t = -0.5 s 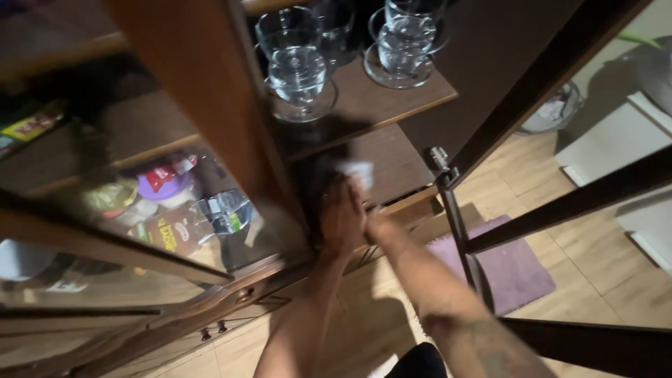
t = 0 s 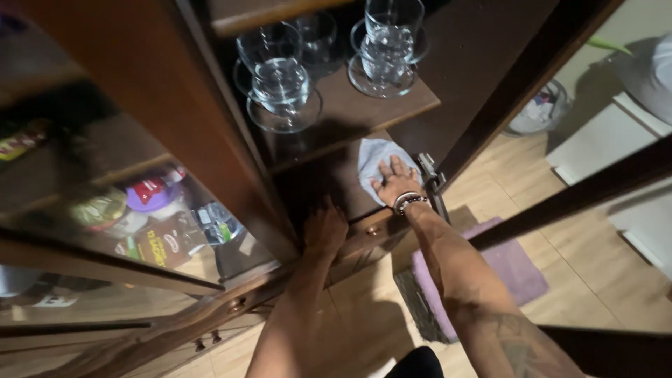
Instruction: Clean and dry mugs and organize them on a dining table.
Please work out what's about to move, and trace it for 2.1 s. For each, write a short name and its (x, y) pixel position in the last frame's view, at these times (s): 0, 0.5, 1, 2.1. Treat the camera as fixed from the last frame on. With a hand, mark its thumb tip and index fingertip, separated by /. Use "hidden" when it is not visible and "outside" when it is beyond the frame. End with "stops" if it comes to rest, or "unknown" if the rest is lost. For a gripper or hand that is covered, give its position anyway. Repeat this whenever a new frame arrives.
light blue cleaning cloth: (382, 166) (344, 195) (370, 173) (345, 205)
left hand: (340, 209)/(328, 194) (338, 199)/(329, 190) (351, 220)/(340, 197) (343, 208)/(338, 197)
right hand: (370, 179)/(379, 159) (342, 197)/(327, 204) (357, 191)/(361, 170) (343, 218)/(344, 200)

